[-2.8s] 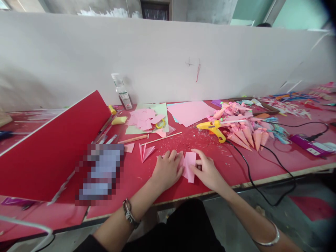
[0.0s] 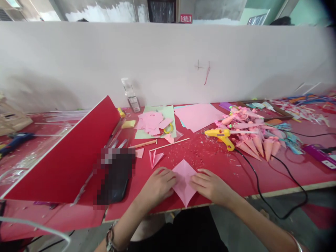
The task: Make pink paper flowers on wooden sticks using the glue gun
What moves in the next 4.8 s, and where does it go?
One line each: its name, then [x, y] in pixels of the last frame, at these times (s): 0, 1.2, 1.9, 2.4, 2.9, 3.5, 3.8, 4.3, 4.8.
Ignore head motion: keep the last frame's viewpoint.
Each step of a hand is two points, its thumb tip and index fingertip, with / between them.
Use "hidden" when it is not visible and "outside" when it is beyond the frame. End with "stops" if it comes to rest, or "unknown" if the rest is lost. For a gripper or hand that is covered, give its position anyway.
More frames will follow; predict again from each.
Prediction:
pink origami paper square: [184, 181] [183, 172] [183, 172] [182, 171] [180, 170] [181, 170] [182, 171] [184, 171] [181, 168]
left hand: [174, 187]/[180, 183] [175, 177]/[173, 179] [171, 174]/[174, 168] [161, 180]/[176, 174] [162, 181]/[175, 175] [163, 181]/[176, 174] [162, 179]/[175, 173] [163, 179]/[175, 174] [180, 183]/[181, 167]
right hand: [197, 187]/[187, 185] [195, 172]/[199, 179] [195, 171]/[198, 176] [194, 170]/[197, 175] [188, 179]/[176, 176] [182, 196]/[176, 180] [197, 189]/[190, 179] [212, 178]/[206, 176] [193, 172]/[189, 170]

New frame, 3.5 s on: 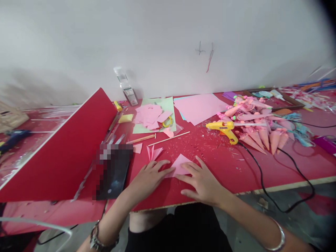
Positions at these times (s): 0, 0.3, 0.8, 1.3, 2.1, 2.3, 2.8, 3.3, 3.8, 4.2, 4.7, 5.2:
pink origami paper square: [180, 166] [182, 166] [184, 167] [181, 163] [189, 165] [188, 167] [185, 168] [182, 152] [179, 133] [176, 134] [167, 134] [174, 135]
left hand: [162, 176]/[175, 169] [161, 175]/[175, 169] [162, 175]/[174, 169] [180, 178]/[180, 162] [160, 157]/[158, 163] [162, 153]/[162, 151] [181, 161]/[173, 168] [169, 148]/[162, 161] [172, 136]/[174, 137] [175, 143]/[171, 129] [162, 136]/[168, 135] [174, 140]/[173, 138]
right hand: [181, 193]/[175, 176] [197, 185]/[190, 174] [213, 174]/[206, 171] [193, 167]/[189, 165] [201, 155]/[203, 160] [199, 157]/[200, 161] [189, 159]/[188, 162] [206, 142]/[204, 146] [184, 136]/[181, 133] [181, 139]/[183, 130] [180, 147]/[175, 138] [184, 136]/[184, 140]

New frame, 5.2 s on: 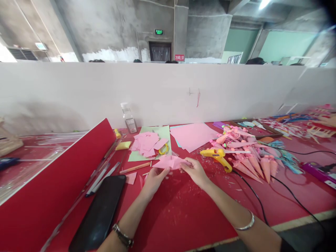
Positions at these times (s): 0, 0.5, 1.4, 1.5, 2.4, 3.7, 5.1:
pink origami paper square: [171, 162] [172, 161] [172, 161] [172, 161] [176, 165] [169, 171] [177, 170]
left hand: [171, 168]/[170, 166] [171, 168]/[173, 167] [171, 168]/[172, 174] [171, 168]/[172, 174] [173, 172]/[174, 171] [174, 172]/[172, 179] [172, 172]/[167, 179]
right hand: [180, 164]/[181, 168] [176, 168]/[173, 168] [176, 168]/[175, 172] [176, 169]/[175, 174] [176, 171]/[174, 172] [179, 167]/[180, 166] [178, 169]/[177, 174]

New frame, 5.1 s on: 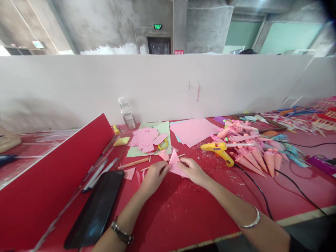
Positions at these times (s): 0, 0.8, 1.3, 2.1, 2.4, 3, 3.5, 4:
pink origami paper square: [176, 165] [171, 176] [174, 163] [169, 163] [168, 163] [177, 172] [176, 168] [176, 167]
left hand: [171, 166]/[166, 174] [167, 163]/[163, 174] [171, 165]/[168, 175] [164, 161]/[162, 171] [165, 163]/[161, 174] [170, 167]/[168, 181] [175, 168]/[170, 178] [173, 165]/[170, 178]
right hand: [177, 164]/[176, 169] [171, 175]/[174, 179] [174, 167]/[171, 168] [172, 176]/[170, 158] [175, 167]/[171, 164] [175, 165]/[175, 167] [175, 165]/[176, 157] [176, 164]/[179, 170]

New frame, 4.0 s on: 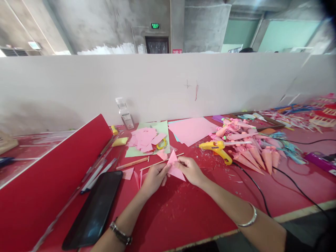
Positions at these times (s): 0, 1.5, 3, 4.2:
pink origami paper square: [174, 167] [173, 162] [168, 171] [169, 160]
left hand: [171, 165]/[169, 177] [174, 168]/[173, 178] [171, 167]/[171, 183] [163, 160]/[166, 170]
right hand: [174, 163]/[177, 170] [174, 162]/[173, 164] [171, 172]/[175, 184] [176, 160]/[181, 171]

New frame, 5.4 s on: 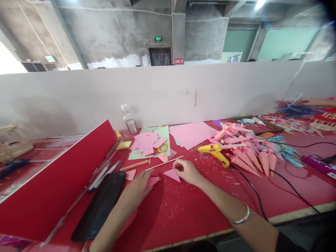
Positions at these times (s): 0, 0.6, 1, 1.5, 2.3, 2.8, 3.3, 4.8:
pink origami paper square: [173, 174] [173, 176] [173, 176] [173, 176] [173, 176] [175, 175] [178, 170] [178, 174]
folded pink paper petal: hidden [163, 164] [159, 167] [154, 165] [151, 161] [150, 160] [153, 161] [165, 166]
thin wooden stick: [164, 163] [164, 163] [164, 163] [162, 164] [162, 158] [165, 171] [167, 163] [181, 162]
small peach paper scrap: [163, 157] [163, 157] [163, 157] [162, 157] [172, 157] stops
right hand: [176, 169]/[174, 170] [174, 170]/[169, 163] [171, 180]/[167, 165] [170, 163]/[165, 163] [176, 160]/[174, 165] [177, 178]/[171, 177] [176, 166]/[174, 164] [174, 167]/[171, 167]

